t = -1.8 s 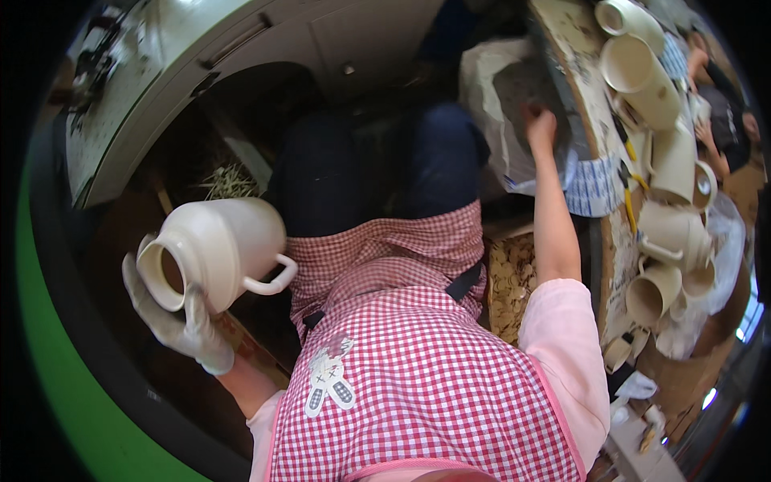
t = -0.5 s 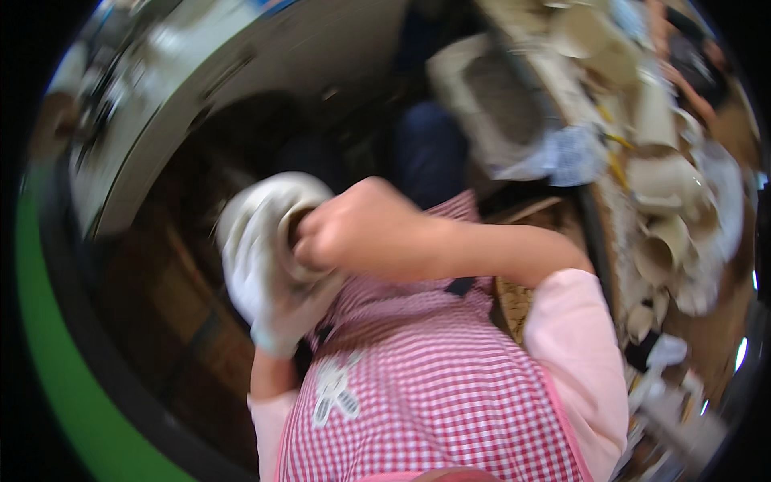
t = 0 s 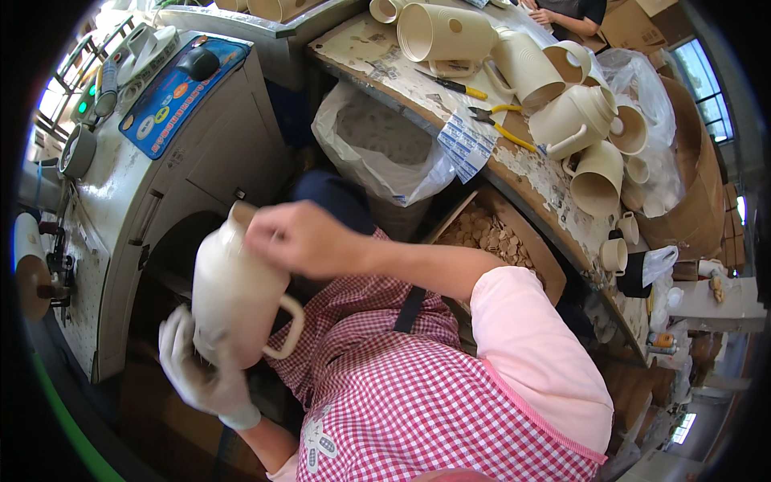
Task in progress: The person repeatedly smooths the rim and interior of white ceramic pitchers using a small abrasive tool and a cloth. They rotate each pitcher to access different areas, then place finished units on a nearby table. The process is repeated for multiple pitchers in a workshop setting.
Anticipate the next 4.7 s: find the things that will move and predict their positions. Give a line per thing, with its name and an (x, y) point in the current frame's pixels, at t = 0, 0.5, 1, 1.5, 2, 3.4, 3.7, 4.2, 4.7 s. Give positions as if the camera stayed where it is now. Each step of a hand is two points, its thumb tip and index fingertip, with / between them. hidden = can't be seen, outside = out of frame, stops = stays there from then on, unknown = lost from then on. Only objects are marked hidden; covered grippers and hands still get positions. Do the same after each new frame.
cream pitcher with handle: (239, 289) (283, 268) (268, 264) stops
left hand: (211, 335)/(190, 324) (284, 325)/(257, 306) (286, 317)/(246, 295) (243, 309)/(248, 283) (281, 310)/(281, 283) (256, 310)/(263, 286) (259, 310)/(266, 288) (268, 315)/(271, 293) (282, 321)/(275, 297)
right hand: (253, 243)/(257, 243) (345, 188)/(340, 176) (470, 177)/(479, 181) (471, 175)/(477, 171) (381, 242)/(380, 234) (477, 149)/(478, 148) (481, 165)/(485, 163) (475, 173)/(484, 174) (467, 229)/(472, 221)

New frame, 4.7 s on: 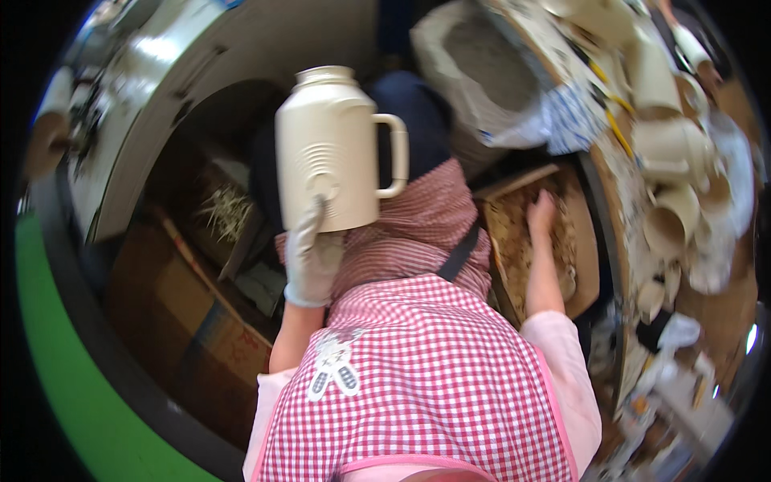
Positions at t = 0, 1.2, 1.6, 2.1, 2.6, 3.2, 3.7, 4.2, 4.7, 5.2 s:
cream pitcher with handle: (328, 153) (312, 153) (320, 153) (313, 145) (302, 150) (303, 161) (296, 172) (303, 175) (316, 163) (328, 160)
black and yellow utility knife: (587, 60) (587, 60) (587, 60) (587, 60) (573, 49) (350, 123) (302, 187) (351, 162) (404, 140) (456, 121)
small tan disc: hidden (347, 192) (352, 189) (310, 181) (271, 192) (286, 171) (294, 182) (314, 179) (338, 155) (306, 189)
left hand: (317, 216)/(318, 188) (339, 203)/(336, 184) (336, 201)/(328, 182) (319, 200)/(307, 171) (273, 198)/(274, 174) (264, 178)/(294, 157) (259, 194)/(302, 168) (288, 198)/(311, 168) (333, 169)/(340, 154) (294, 195)/(307, 166)
right hand: (529, 198)/(537, 193) (351, 190)/(358, 197) (354, 185)/(382, 189) (319, 178)/(361, 154) (576, 52)/(577, 46) (381, 129)/(352, 118) (329, 192)/(295, 173) (362, 199)/(312, 179) (391, 193)/(340, 159) (455, 58)/(447, 59)

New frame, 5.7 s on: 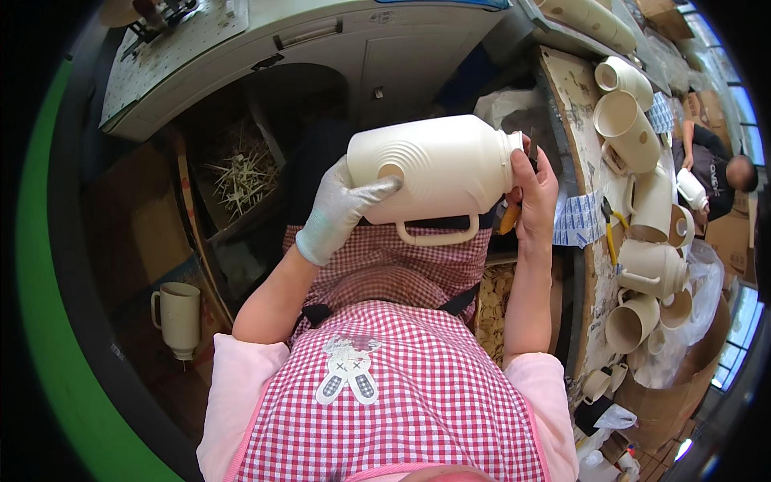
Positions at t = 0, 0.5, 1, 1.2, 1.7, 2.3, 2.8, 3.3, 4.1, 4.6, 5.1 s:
cream pitcher with handle: (431, 169) (465, 162) (452, 143) (420, 119) (84, 113) hidden outside hidden hidden hidden hidden
cream pitcher with handle: (122, 11) (122, 11) (122, 11) (122, 11) (122, 11) hidden (525, 40) (655, 58) (589, 10) (612, 29) hidden
black and yellow utility knife: (520, 190) (564, 193) (588, 172) (595, 170) (604, 167) stops
small tan disc: (390, 176) (416, 166) (410, 145) (402, 106) (56, 155) hidden hidden hidden hidden hidden hidden
left hand: (396, 173)/(391, 156) (411, 145)/(417, 148) (398, 186)/(403, 166) (356, 148)/(368, 148) (93, 196)/(75, 186) unknown
right hand: (512, 152)/(514, 138) (555, 165)/(554, 148) (593, 115)/(555, 116) (595, 129)/(596, 111) (432, 3)/(425, 3) outside (537, 107)/(522, 105) (641, 81)/(626, 82) (588, 21)/(578, 19) outside/(565, 1) (559, 4)/(562, 14)

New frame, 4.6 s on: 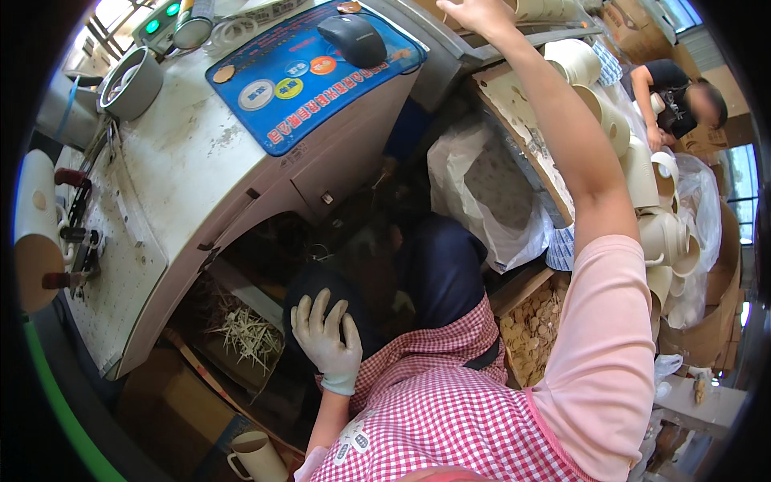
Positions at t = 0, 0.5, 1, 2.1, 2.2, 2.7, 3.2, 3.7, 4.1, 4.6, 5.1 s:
cream pitcher with handle: (259, 458) (259, 458) (254, 456) (390, 372) (389, 371) (308, 391) (318, 371) (318, 369) (309, 371) (312, 377) (178, 395)
black and yellow utility knife: (582, 188) (582, 188) (582, 188) (582, 188) (582, 188) (569, 170) (513, 257) (366, 358) (388, 374) (414, 399) (577, 163)
thin cream plastic sprue: hidden hidden outside (352, 370) (338, 354) (335, 379) (333, 400) (377, 397) (391, 397) (377, 376) hidden
left hand: (344, 316)/(341, 304) (359, 313)/(352, 302) (234, 418)/(223, 420) (392, 382)/(347, 344) (377, 366)/(348, 332) (365, 436)/(326, 415) (353, 410)/(329, 402) (371, 391)/(355, 392) (385, 394)/(371, 396) (384, 400)/(378, 395) (184, 419)/(179, 419)
right hand: (448, 2)/outside (467, 4)/(473, 13) (439, 243)/(474, 254) (407, 335)/(372, 321) (412, 355)/(385, 323) (580, 180)/(580, 168) (508, 239)/(484, 228) (379, 347)/(379, 335) (391, 361)/(420, 368) (384, 402)/(410, 408) (567, 175)/(571, 167)

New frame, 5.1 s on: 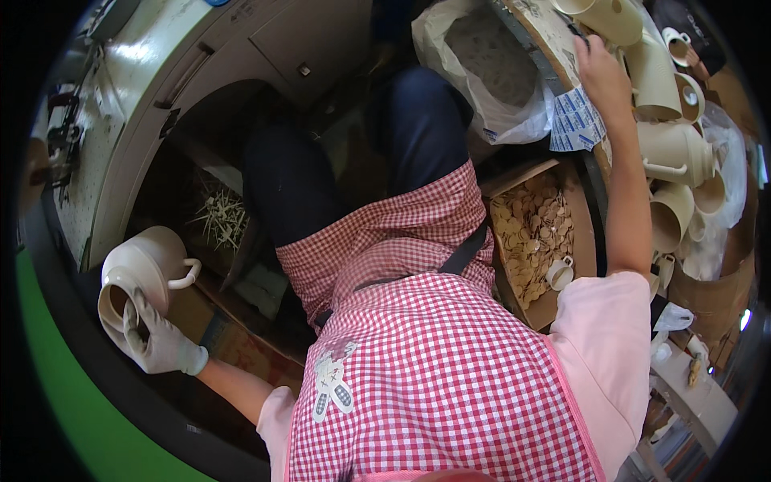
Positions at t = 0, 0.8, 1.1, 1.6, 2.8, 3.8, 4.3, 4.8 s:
cream pitcher with handle: (141, 277) (219, 227) (212, 230) (225, 249) (235, 237) (248, 236) (255, 234) (263, 230)
black and yellow utility knife: (578, 34) (590, 59) stops
translucent sealing ring: hidden hidden hidden hidden (488, 82) (451, 96) hidden hidden
left hand: (134, 292)/(132, 294) (163, 257)/(128, 239) (204, 261)/(145, 228) (249, 267)/(162, 230) (230, 254)/(155, 226) (283, 252)/(198, 219) (330, 253)/(254, 208) (355, 250)/(299, 193)
right hand: (568, 44)/(575, 41) (481, 73)/(481, 66) (503, 75)/(508, 79) (491, 89)/(494, 87) (476, 90)/(490, 90) (447, 124)/(441, 101) (318, 259)/(283, 251) (349, 284)/(344, 257)

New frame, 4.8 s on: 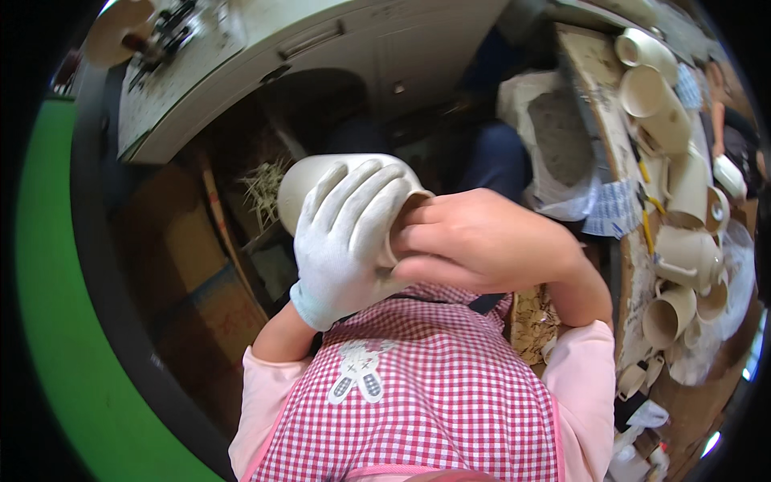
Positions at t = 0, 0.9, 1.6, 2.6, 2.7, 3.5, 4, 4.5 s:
cream pitcher with handle: (349, 199) (422, 166) (423, 194) (436, 200) (436, 203) (415, 184) (416, 186) (394, 174)
small tan disc: hidden hidden hidden hidden hidden hidden (446, 218) (420, 217)
left hand: (416, 250)/(403, 179) (373, 205)/(401, 165) (358, 234)/(388, 197) (368, 229)/(394, 205) (366, 230)/(389, 206) (370, 223)/(385, 201) (390, 225)/(401, 207) (407, 232)/(406, 214)
right hand: (408, 273)/(409, 251) outside unknown

